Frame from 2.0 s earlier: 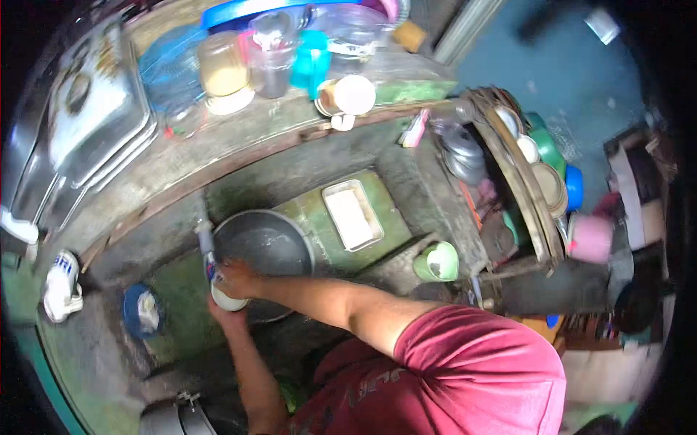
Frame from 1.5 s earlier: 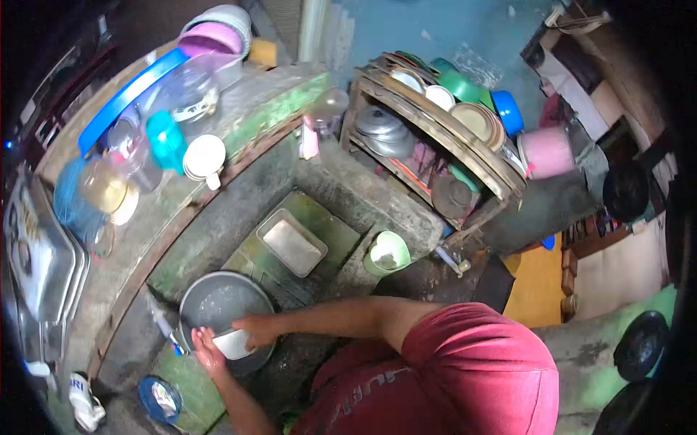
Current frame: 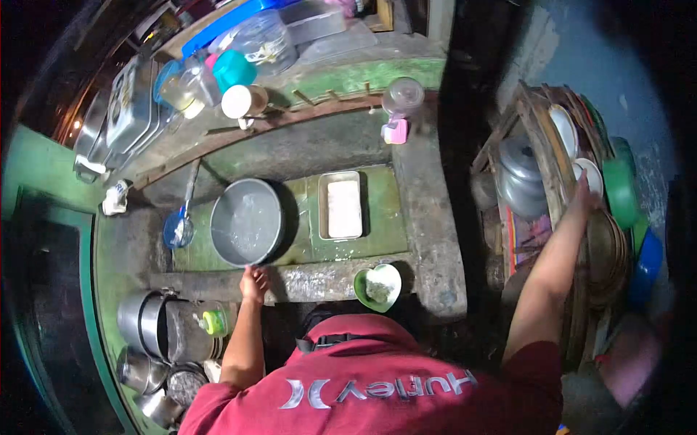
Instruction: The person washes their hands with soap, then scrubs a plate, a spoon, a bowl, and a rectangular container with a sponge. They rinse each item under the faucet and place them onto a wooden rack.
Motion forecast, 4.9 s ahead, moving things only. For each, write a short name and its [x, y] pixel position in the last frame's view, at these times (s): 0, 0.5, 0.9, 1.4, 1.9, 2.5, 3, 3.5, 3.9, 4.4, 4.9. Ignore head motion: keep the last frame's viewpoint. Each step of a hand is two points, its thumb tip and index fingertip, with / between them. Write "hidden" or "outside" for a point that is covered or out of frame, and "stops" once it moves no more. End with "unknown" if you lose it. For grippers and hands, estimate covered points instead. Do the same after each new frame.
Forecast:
rectangular metal pan: [341, 206] [341, 205] [319, 200] [242, 213] [233, 222] [198, 227] [192, 222] [192, 222] [178, 240] [193, 231] [200, 236]
left hand: [249, 265]/[258, 265] [329, 228]/[324, 226] [306, 240]/[314, 233] [256, 251]/[261, 255] [239, 243]/[238, 238] [196, 245]/[192, 234] [192, 243]/[187, 231] [194, 242]/[183, 239] [191, 247]/[193, 247] [179, 226]/[185, 219] [197, 232]/[199, 227]
right hand: [582, 179]/[575, 175] [529, 266]/[524, 257] [380, 232]/[391, 223] [224, 227]/[238, 200] [249, 238]/[238, 221] [221, 227]/[216, 214] [213, 224]/[204, 209] [216, 228]/[217, 226] [185, 245]/[175, 225] [213, 252]/[205, 229] [195, 227]/[187, 216]

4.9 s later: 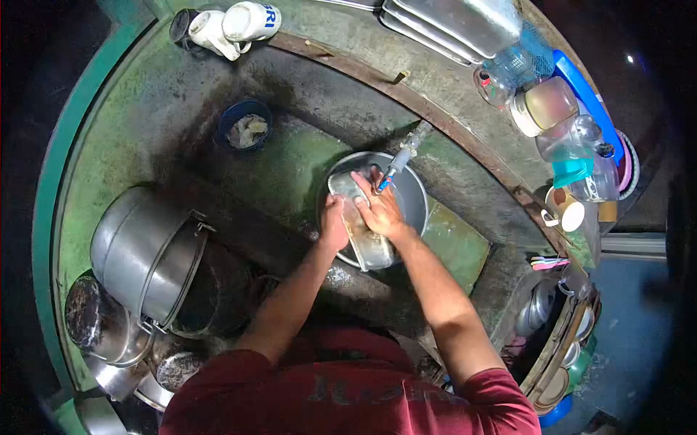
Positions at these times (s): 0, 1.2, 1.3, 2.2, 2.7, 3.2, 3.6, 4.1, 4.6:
rectangular metal pan: [362, 220] [325, 199] [323, 200] [356, 216] [387, 234] [382, 211] [343, 199] [377, 200] [391, 208]
left hand: [340, 196]/[346, 191] [289, 168]/[291, 164] [283, 173]/[285, 166] [324, 200]/[310, 184] [356, 223]/[362, 226] [342, 219]/[336, 188] [326, 205]/[298, 158] [329, 201]/[328, 175] [350, 199]/[356, 181]
right hand: [361, 201]/[360, 176] [354, 229]/[365, 196] [354, 232]/[361, 210] [389, 254]/[392, 239] [385, 219]/[391, 219] [356, 209]/[354, 204] [355, 207]/[354, 211] [417, 211]/[424, 199] [431, 229]/[428, 218]

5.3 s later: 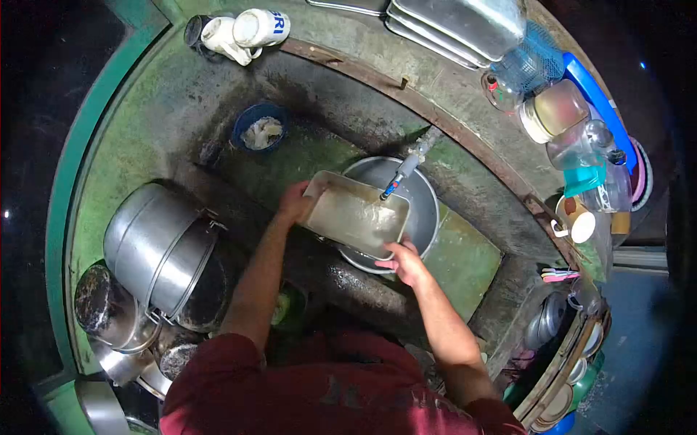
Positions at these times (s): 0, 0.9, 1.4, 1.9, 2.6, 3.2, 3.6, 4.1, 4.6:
rectangular metal pan: [354, 214] [383, 223] [368, 222] [406, 224] [407, 224] [440, 271] [527, 177] hidden hidden
left hand: [317, 197]/[315, 184] [351, 183]/[366, 183] [313, 206]/[331, 199] [370, 192]/[379, 205] [360, 216]/[367, 193] [414, 248]/[424, 245] [458, 99]/[480, 73] unknown
right hand: [386, 244]/[389, 229] [373, 222]/[389, 195] [390, 219]/[393, 202] [425, 255]/[433, 254] [442, 244]/[452, 231] [422, 331]/[454, 312] [438, 324]/[539, 253] unknown

